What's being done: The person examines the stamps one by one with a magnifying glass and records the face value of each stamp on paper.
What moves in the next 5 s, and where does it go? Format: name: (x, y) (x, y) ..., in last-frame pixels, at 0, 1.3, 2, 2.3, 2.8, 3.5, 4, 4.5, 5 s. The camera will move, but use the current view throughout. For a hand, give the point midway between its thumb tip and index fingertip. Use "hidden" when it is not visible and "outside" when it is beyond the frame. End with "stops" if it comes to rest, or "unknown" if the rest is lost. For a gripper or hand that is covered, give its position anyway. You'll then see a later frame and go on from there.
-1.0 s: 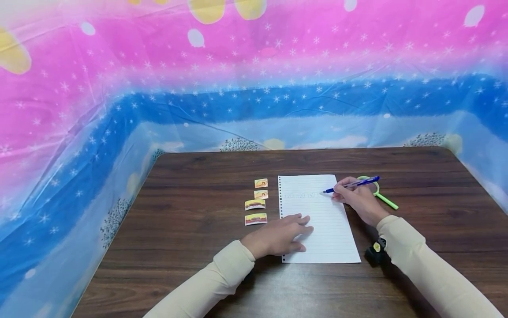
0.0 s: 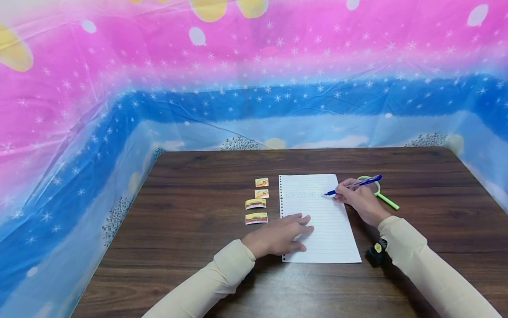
blue ballpoint pen: (353, 185) (354, 185) (355, 184) (355, 184) (355, 184) (358, 186) (367, 196) (377, 203) (382, 209)
right hand: (328, 187) (329, 187) (332, 185) (331, 185) (330, 185) (333, 187) (346, 194) (360, 198) (368, 205)

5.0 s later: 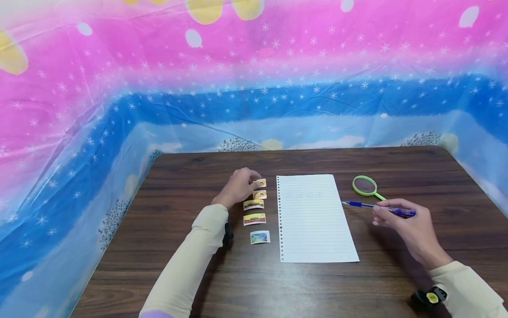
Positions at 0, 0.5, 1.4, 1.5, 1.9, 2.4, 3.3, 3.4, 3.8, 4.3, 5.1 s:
blue ballpoint pen: (379, 208) (380, 214) (372, 232) (370, 234) (366, 237) stops
green magnifying glass: (373, 193) (373, 193) (373, 193) (373, 193) (373, 193) (373, 193) (375, 190) (371, 188) (345, 184) (306, 183) (278, 186)
right hand: (365, 204) (369, 212) (364, 230) (363, 233) (359, 234) (375, 207) (376, 200) (374, 198) (351, 192) (316, 190) (286, 193)

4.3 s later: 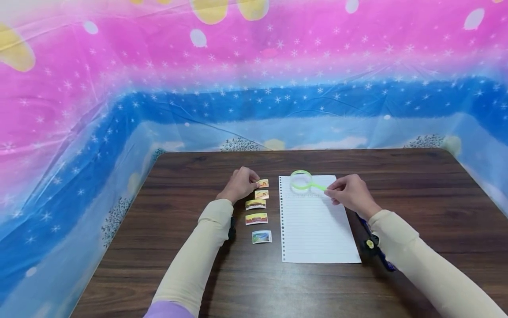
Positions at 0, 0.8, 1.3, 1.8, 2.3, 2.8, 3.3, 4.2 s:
green magnifying glass: (309, 184) (281, 186) (279, 186) (282, 187) (308, 187) (340, 186) (362, 187) (362, 189)
right hand: (319, 190) (288, 193) (285, 193) (291, 195) (317, 196) (346, 194) (366, 196) (366, 201)

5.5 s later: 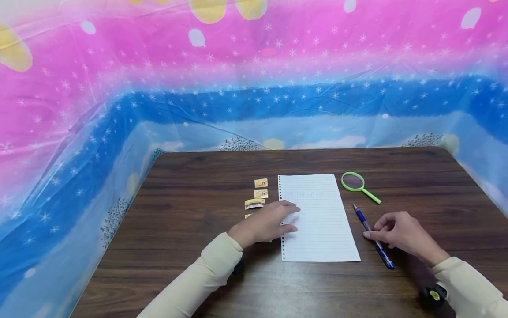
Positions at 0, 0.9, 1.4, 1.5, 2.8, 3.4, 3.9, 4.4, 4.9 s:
blue ballpoint pen: (373, 235) (373, 216) (373, 207) (374, 206) (375, 181) (371, 178) (363, 182) stops
left hand: (292, 215) (301, 234) stops
right hand: (360, 230) (362, 213) (362, 202) (361, 202) (357, 177) (344, 179) (333, 185) (332, 187) (333, 189)

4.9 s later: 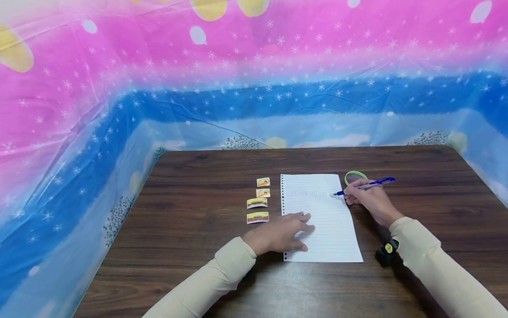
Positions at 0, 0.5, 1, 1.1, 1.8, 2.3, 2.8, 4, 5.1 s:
blue ballpoint pen: (364, 186) (364, 186) (366, 185) (366, 185) (367, 185) (366, 185) (369, 185) (369, 184) (384, 193)
right hand: (336, 188) (337, 188) (338, 186) (339, 186) (339, 186) (338, 188) (342, 185) (342, 185) (359, 190)

